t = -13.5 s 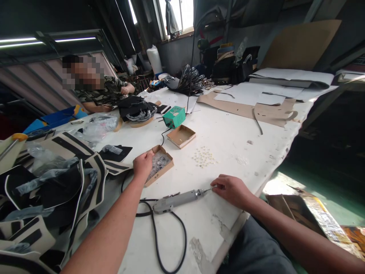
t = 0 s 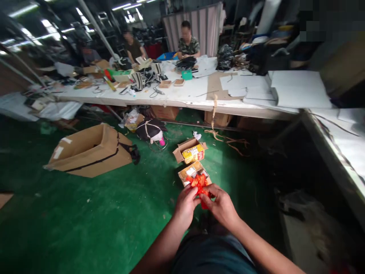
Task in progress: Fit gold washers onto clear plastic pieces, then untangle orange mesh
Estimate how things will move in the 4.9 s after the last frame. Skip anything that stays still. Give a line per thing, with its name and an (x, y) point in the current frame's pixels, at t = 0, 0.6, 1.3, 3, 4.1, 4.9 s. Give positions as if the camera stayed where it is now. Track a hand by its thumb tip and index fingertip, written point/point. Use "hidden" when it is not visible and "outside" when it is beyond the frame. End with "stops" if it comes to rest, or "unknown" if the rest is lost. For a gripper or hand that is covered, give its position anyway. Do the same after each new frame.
orange mesh bundle: (199, 185) (143, 177) (90, 143) (120, 77) (129, 64) (129, 62)
left hand: (197, 186)/(199, 181) (127, 176)/(133, 177) (63, 137)/(73, 139) (109, 63)/(112, 67) (123, 60)/(129, 63) (130, 63)/(130, 66)
right hand: (201, 195)/(201, 195) (152, 164)/(160, 167) (117, 133)/(121, 135) (147, 86)/(150, 89) (131, 56)/(132, 61) (130, 56)/(134, 59)

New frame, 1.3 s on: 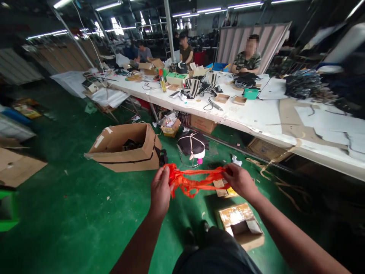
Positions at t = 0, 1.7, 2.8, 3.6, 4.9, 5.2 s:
orange mesh bundle: (191, 180) (207, 85) (231, 73) (228, 70) (229, 74) (231, 73)
left hand: (169, 167)/(171, 168) (205, 66)/(204, 72) (225, 66)/(226, 70) (228, 70)/(226, 74) (229, 73)/(227, 77) (231, 72)/(229, 78)
right hand: (224, 172)/(225, 174) (234, 102)/(235, 104) (238, 63)/(235, 69) (235, 64)/(236, 67) (231, 69)/(231, 77) (238, 66)/(239, 73)

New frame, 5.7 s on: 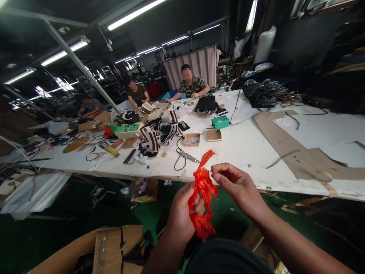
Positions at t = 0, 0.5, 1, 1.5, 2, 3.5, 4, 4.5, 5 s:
orange mesh bundle: (204, 194) (216, 190) (216, 183) (229, 187) (220, 185) hidden hidden hidden hidden
left hand: (195, 184)/(192, 200) (208, 180)/(205, 194) (211, 172)/(212, 181) (220, 178)/(216, 194) (201, 171)/(205, 183) unknown
right hand: (218, 175)/(214, 170) (219, 173)/(221, 183) (216, 183)/(218, 187) (247, 154)/(249, 171) (234, 147)/(232, 158) unknown

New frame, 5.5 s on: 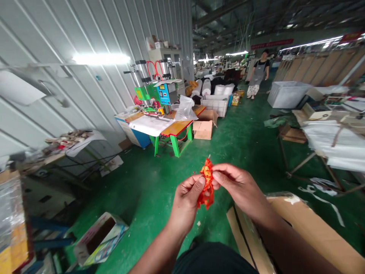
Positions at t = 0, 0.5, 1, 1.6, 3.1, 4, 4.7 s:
orange mesh bundle: (206, 184) (209, 194) (206, 197) (205, 190) (209, 181) (218, 165) (218, 179)
left hand: (204, 179)/(211, 185) (208, 181)/(212, 182) (212, 183)/(210, 185) (201, 174)/(204, 180) (211, 170)/(208, 164) (220, 176)/(224, 179) (222, 170)/(225, 171)
right hand: (215, 173)/(210, 172) (221, 183)/(219, 182) (216, 185)/(216, 190) (217, 181)/(212, 186) (216, 168)/(215, 167) (229, 153)/(230, 163) (224, 156)/(226, 164)

